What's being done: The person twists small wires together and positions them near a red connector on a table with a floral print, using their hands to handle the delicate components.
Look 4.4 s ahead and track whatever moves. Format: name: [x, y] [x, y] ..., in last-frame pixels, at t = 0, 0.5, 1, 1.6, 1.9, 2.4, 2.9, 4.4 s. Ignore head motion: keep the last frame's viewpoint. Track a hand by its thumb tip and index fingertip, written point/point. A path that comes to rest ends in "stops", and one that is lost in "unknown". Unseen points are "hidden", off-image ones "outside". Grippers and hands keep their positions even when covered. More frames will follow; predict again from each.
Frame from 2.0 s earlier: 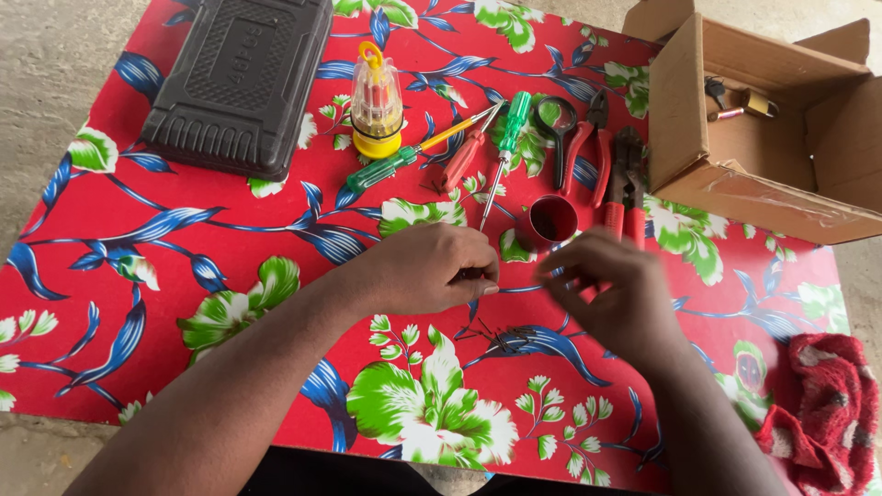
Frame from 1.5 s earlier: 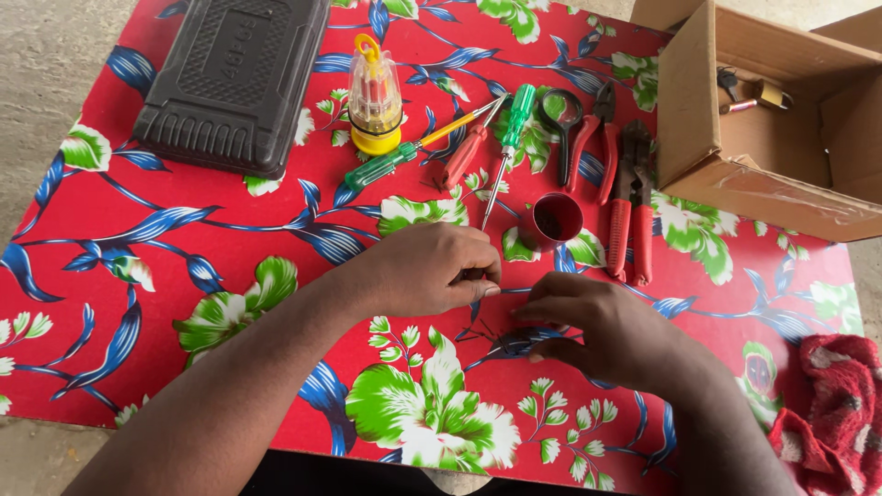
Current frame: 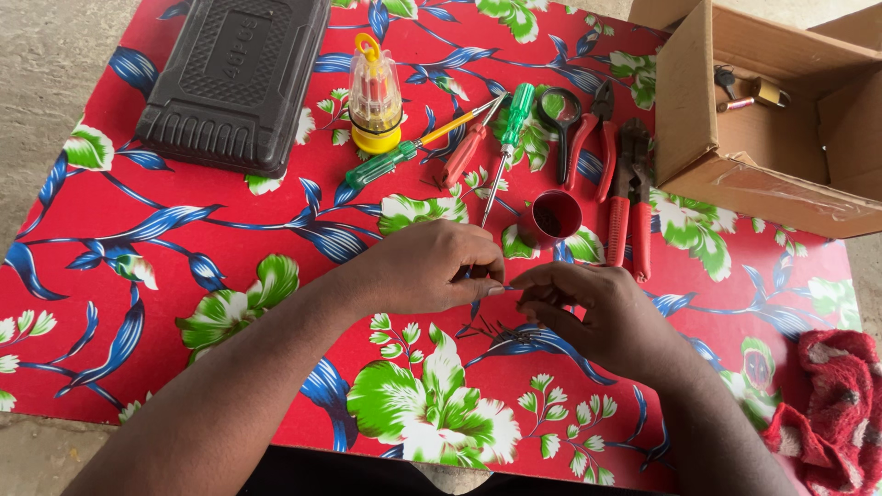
small thin dark nail: [511, 289] [515, 293] [514, 289] [574, 230] hidden hidden hidden [508, 286]
right hand: [533, 310]/[525, 289] [527, 295]/[532, 275] [529, 292]/[535, 271] [588, 232]/[593, 222] [603, 221]/[607, 214] [622, 213]/[639, 253] [604, 205]/[619, 241] [519, 294]/[531, 283]

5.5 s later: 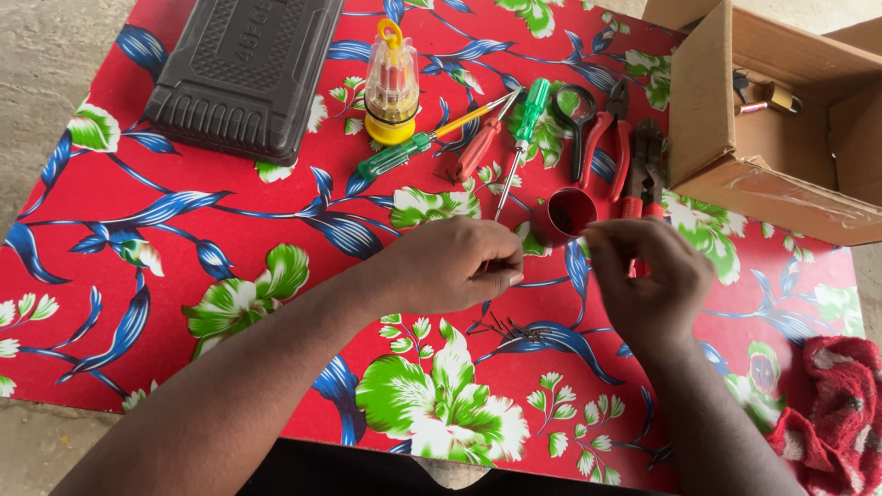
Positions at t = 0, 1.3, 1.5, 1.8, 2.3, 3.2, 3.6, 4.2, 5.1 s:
small thin dark nail: hidden hidden hidden hidden hidden [606, 223] [583, 234] [551, 249] [562, 263]
left hand: [518, 282]/[504, 273] [501, 281]/[506, 268] [501, 277]/[505, 266] [503, 278]/[502, 265] [502, 276]/[506, 259] [503, 264]/[512, 246] [507, 267]/[513, 248] [533, 264]/[528, 238] [558, 281]/[561, 270]
right hand: [595, 229]/[604, 233] [529, 349]/[530, 327] [530, 339]/[529, 326] [535, 346]/[536, 329] [547, 332]/[546, 314] [634, 231]/[616, 232] [591, 252]/[585, 244] [565, 260]/[569, 243] [570, 265]/[573, 247]

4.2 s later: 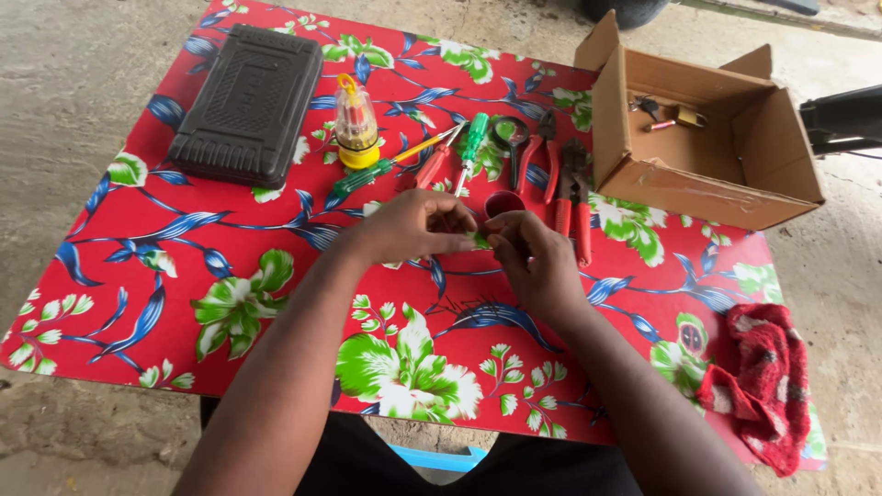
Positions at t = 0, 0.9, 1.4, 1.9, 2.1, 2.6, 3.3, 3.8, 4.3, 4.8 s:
small thin dark nail: [481, 233] [490, 243] [496, 232] [496, 236] [494, 238] [491, 240] [509, 232] [505, 224] hidden hidden
left hand: [469, 247]/[469, 231] [486, 257]/[490, 249] [492, 238]/[489, 243] [492, 243]/[484, 243] [489, 245]/[482, 244] [487, 249]/[481, 246] [487, 255]/[492, 230] [475, 225]/[469, 219] stops
right hand: [493, 241]/[494, 226] [496, 244]/[498, 230] [503, 243]/[502, 230] [503, 243]/[503, 237] [500, 249]/[504, 241] [500, 251]/[502, 242] [521, 237]/[522, 233] [512, 227]/[523, 227] [501, 296]/[491, 285] [498, 293]/[507, 282]

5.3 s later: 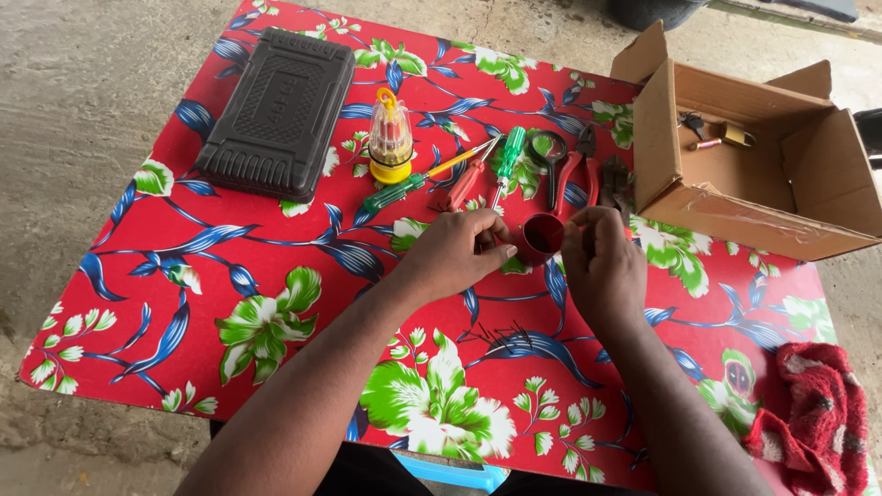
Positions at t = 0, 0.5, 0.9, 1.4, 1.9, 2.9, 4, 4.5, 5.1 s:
left hand: [511, 252]/[502, 244] [508, 253]/[497, 244] [507, 257]/[496, 248] [507, 258]/[496, 251] [508, 262]/[498, 251] [511, 267]/[495, 254] stops
right hand: [568, 226]/[580, 225] [533, 316]/[523, 301] [526, 352]/[522, 324] [530, 346]/[526, 332] [540, 354]/[530, 335] [548, 259]/[559, 254] [517, 333]/[508, 319] [502, 342]/[505, 325] [520, 285]/[518, 274]

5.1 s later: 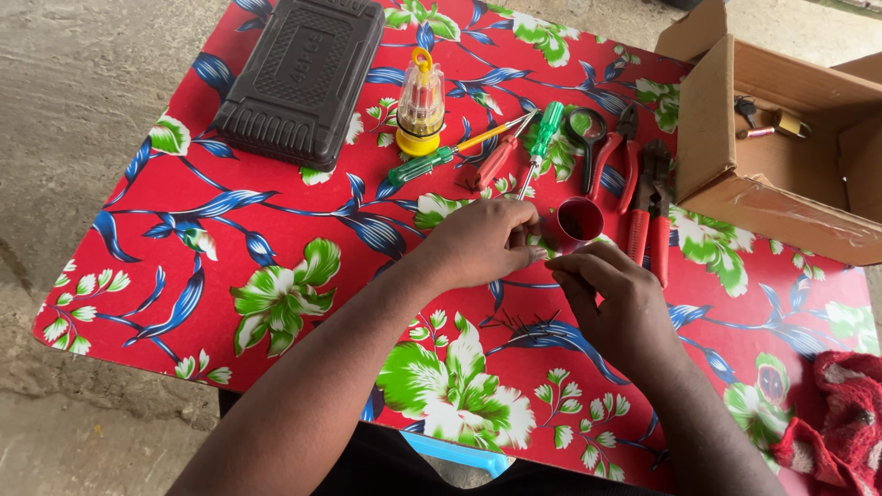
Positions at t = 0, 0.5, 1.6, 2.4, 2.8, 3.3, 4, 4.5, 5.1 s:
small thin dark nail: [544, 262] hidden [601, 236] hidden hidden hidden hidden hidden hidden
right hand: [558, 273]/[556, 262] [549, 291]/[586, 303] [612, 236]/[624, 235] [558, 314]/[572, 298] [565, 330]/[561, 316] [563, 334]/[566, 319] [548, 315]/[571, 307] [551, 312]/[569, 303] [553, 318]/[557, 308]

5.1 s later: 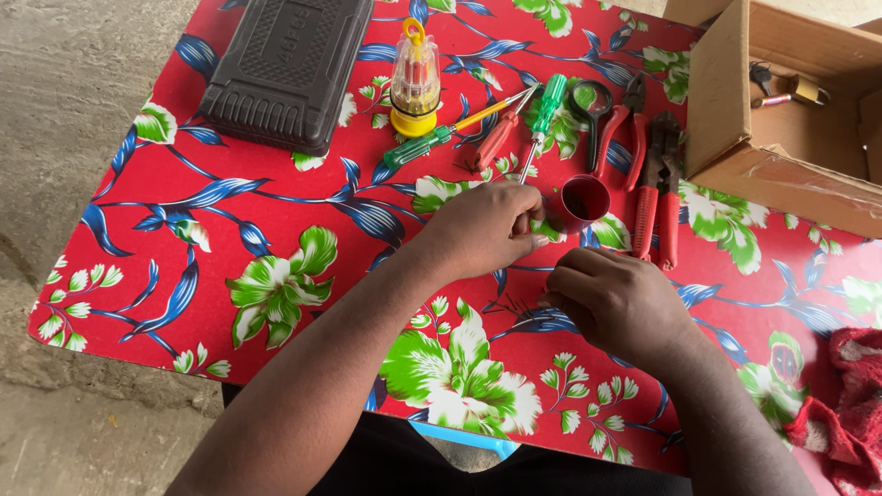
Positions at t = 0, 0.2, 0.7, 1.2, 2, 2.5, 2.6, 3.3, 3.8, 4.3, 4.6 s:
small thin dark nail: hidden hidden [554, 261] [567, 238] [586, 213] hidden hidden hidden hidden hidden hidden
right hand: [554, 304]/[558, 294] [560, 291]/[566, 283] [561, 264]/[593, 268] [580, 239]/[596, 238] [595, 216]/[608, 218] [583, 223]/[596, 222] [586, 220]/[600, 219] [582, 226]/[594, 223] stops

